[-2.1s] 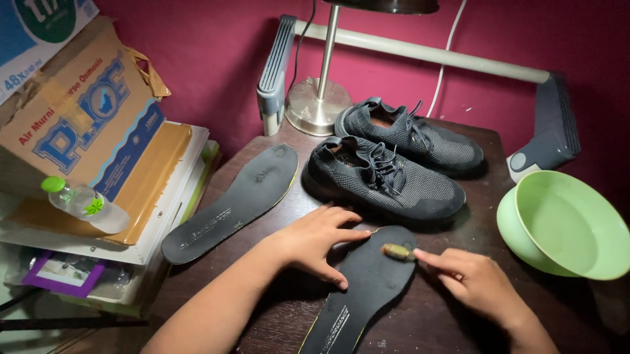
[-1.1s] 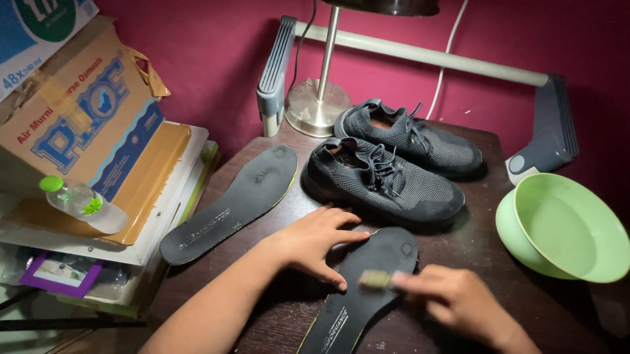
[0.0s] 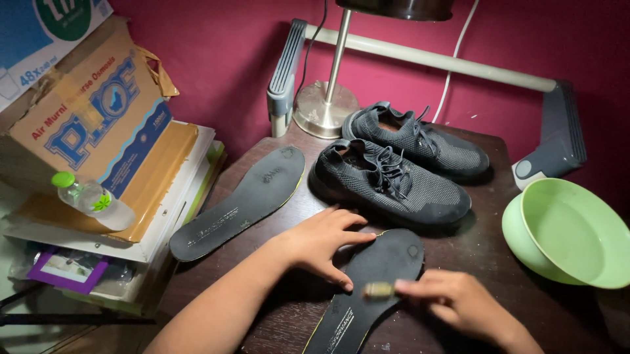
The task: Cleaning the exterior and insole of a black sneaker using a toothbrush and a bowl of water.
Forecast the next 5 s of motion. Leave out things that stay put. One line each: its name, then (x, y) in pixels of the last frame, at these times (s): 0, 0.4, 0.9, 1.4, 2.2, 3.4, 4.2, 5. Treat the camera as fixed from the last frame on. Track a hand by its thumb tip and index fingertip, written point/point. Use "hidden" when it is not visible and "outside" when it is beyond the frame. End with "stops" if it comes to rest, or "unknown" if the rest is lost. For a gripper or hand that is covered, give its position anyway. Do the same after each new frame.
yellow toothbrush: (392, 289) (380, 299) (401, 270) (429, 241) (432, 239) (418, 245) (412, 257) (417, 236)
left hand: (348, 291)/(374, 236) (348, 291)/(374, 237) (348, 292)/(375, 237) (348, 292)/(375, 237) (349, 292)/(374, 238) (349, 264)/(373, 220) (349, 267)/(373, 222) (347, 276)/(373, 233)
right hand: (426, 303)/(395, 287) (413, 310)/(383, 297) (442, 293)/(407, 269) (459, 269)/(438, 241) (459, 266)/(440, 240) (449, 271)/(426, 247) (448, 278)/(419, 259) (444, 257)/(425, 236)

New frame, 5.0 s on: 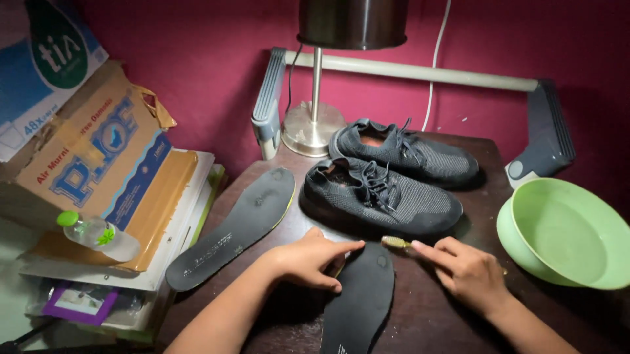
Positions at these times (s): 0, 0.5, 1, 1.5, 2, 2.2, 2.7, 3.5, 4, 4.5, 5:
yellow toothbrush: (408, 245) (366, 289) (385, 243) (377, 272) (381, 298) (408, 244) (399, 266) (407, 249) (398, 258) (383, 325) (382, 300)
left hand: (339, 291)/(363, 246) (340, 293)/(358, 244) (331, 307)/(359, 238) (332, 305)/(358, 237) (331, 306)/(355, 244) (330, 306)/(354, 245) (331, 305)/(354, 245) (332, 304)/(358, 242) (359, 252)/(356, 242) (341, 247)/(339, 237) (342, 246)/(335, 239)
right hand: (436, 264)/(415, 244) (395, 299)/(373, 287) (410, 267)/(391, 244) (417, 291)/(384, 272) (413, 302)/(385, 296) (441, 263)/(416, 249) (433, 284)/(405, 267) (437, 269)/(415, 248) (433, 280)/(407, 258) (425, 324)/(389, 322) (421, 310)/(386, 298)

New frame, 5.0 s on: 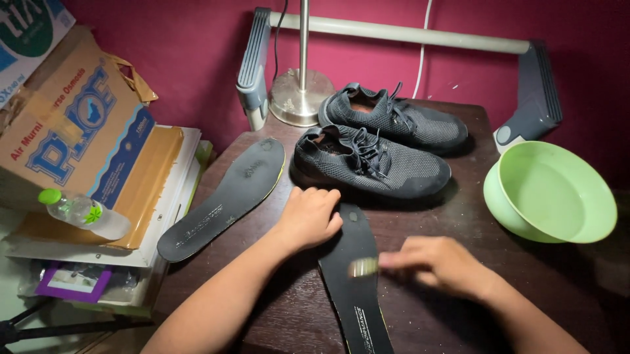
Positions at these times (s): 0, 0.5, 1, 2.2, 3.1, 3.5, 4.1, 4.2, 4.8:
black insole with yellow edge: (352, 283) (353, 283) (353, 283) (375, 259) (360, 264) (353, 262) (351, 262) (353, 261) (340, 247)
yellow toothbrush: (376, 265) (392, 225) (382, 271) (377, 252) (401, 226) (396, 227) (379, 241) (389, 232) (400, 222)
left hand: (336, 215)/(329, 208) (337, 218)/(337, 202) (353, 236)/(367, 222) (345, 255)/(328, 244) (325, 262)/(312, 255) (334, 259)/(322, 245) (334, 257)/(324, 245) (332, 253)/(326, 244) (320, 231)/(313, 226)
right hand: (414, 272)/(380, 262) (418, 243)/(398, 224) (420, 272)/(387, 271) (415, 266)/(385, 250) (429, 258)/(407, 227) (424, 256)/(403, 228) (405, 267)/(385, 241) (420, 262)/(395, 232) (430, 249)/(406, 221)

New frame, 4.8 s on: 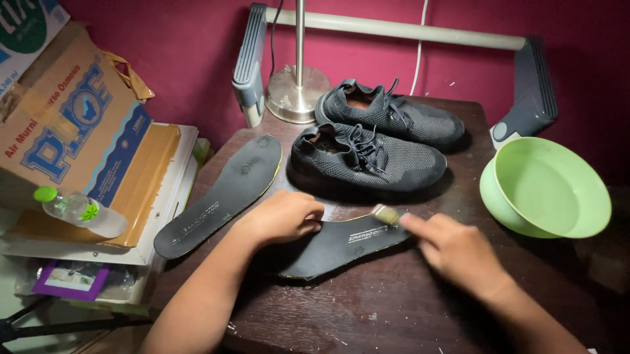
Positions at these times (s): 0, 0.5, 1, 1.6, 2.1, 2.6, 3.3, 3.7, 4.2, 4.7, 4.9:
black insole with yellow edge: (337, 244) (321, 250) (335, 281) (322, 286) (324, 286) (326, 285) (339, 286) stops
yellow toothbrush: (397, 218) (392, 226) (407, 204) (372, 260) (372, 269) (382, 234) (373, 266) (365, 259) (358, 261) (371, 237) (384, 222)
left hand: (317, 227)/(310, 223) (311, 231)/(301, 227) (349, 272)/(344, 250) (338, 246)/(320, 244) (337, 248)/(317, 246) (330, 274)/(311, 256) (336, 271)/(321, 260) (335, 271)/(319, 259) (329, 287)/(314, 263) stops
right hand: (426, 245)/(402, 218) (415, 245)/(400, 225) (425, 225)/(415, 206) (405, 272)/(377, 259) (416, 279)/(376, 265) (416, 252)/(388, 235) (397, 272)/(376, 261) (405, 279)/(372, 260) (400, 282)/(364, 259) (411, 265)/(375, 238) (419, 252)/(388, 223)

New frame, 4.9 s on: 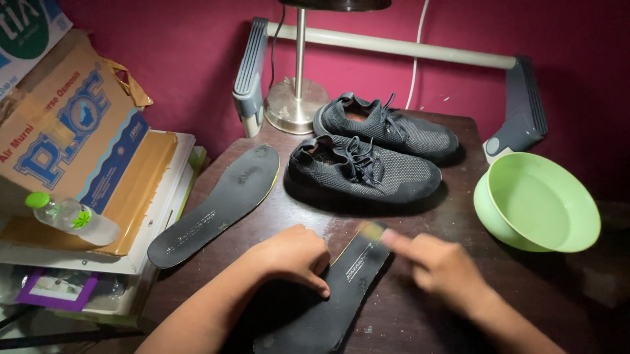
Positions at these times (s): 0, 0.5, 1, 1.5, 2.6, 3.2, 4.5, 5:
black insole with yellow edge: (335, 294) (335, 295) (335, 296) (337, 294) (336, 291) (335, 293) (339, 290) (342, 276)
yellow toothbrush: (381, 234) (353, 283) (361, 258) (392, 222) (372, 243) (380, 229) (366, 253) (396, 221)
left hand: (325, 297)/(308, 275) (324, 285)/(313, 275) (321, 288)/(314, 279) (322, 276)/(313, 273) (323, 274)/(318, 268) (324, 273)/(317, 267) (328, 268)/(324, 263) (330, 247)/(318, 245)
right hand: (416, 265)/(385, 236) (386, 296)/(358, 284) (404, 288)/(364, 258) (423, 253)/(396, 221) (410, 272)/(376, 242) (415, 261)/(386, 229) (413, 284)/(372, 253) (426, 251)/(401, 219)

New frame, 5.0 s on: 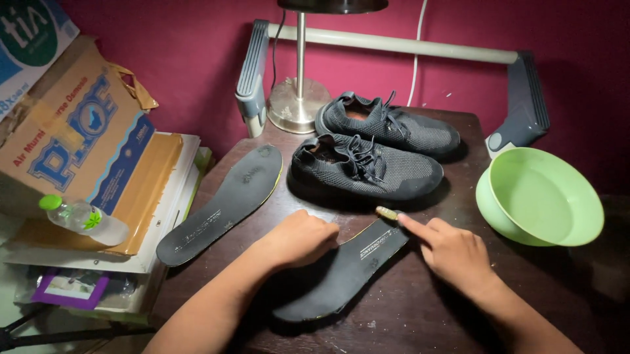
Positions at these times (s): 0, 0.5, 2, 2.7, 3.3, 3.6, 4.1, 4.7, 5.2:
black insole with yellow edge: (345, 270) (345, 267) (344, 264) (344, 267) (342, 287) (337, 291) (331, 283) (331, 281) (338, 280)
yellow toothbrush: (397, 216) (379, 230) (376, 241) (390, 253) (390, 285) (376, 270) (387, 224) (360, 264) (364, 248)
left hand: (332, 243)/(321, 241) (344, 278)/(327, 246) (325, 234)/(331, 236) (298, 283)/(333, 229) (313, 283)/(339, 223) (327, 272)/(363, 232) (336, 231)/(343, 214) (336, 225)/(339, 220) (336, 251)/(332, 233)
right hand: (428, 246)/(402, 214) (412, 256)/(385, 230) (415, 270)/(380, 241) (420, 269)/(393, 252) (434, 282)/(392, 283) (428, 282)/(380, 270) (424, 248)/(393, 226) (409, 284)/(365, 264) (396, 269)/(371, 249)

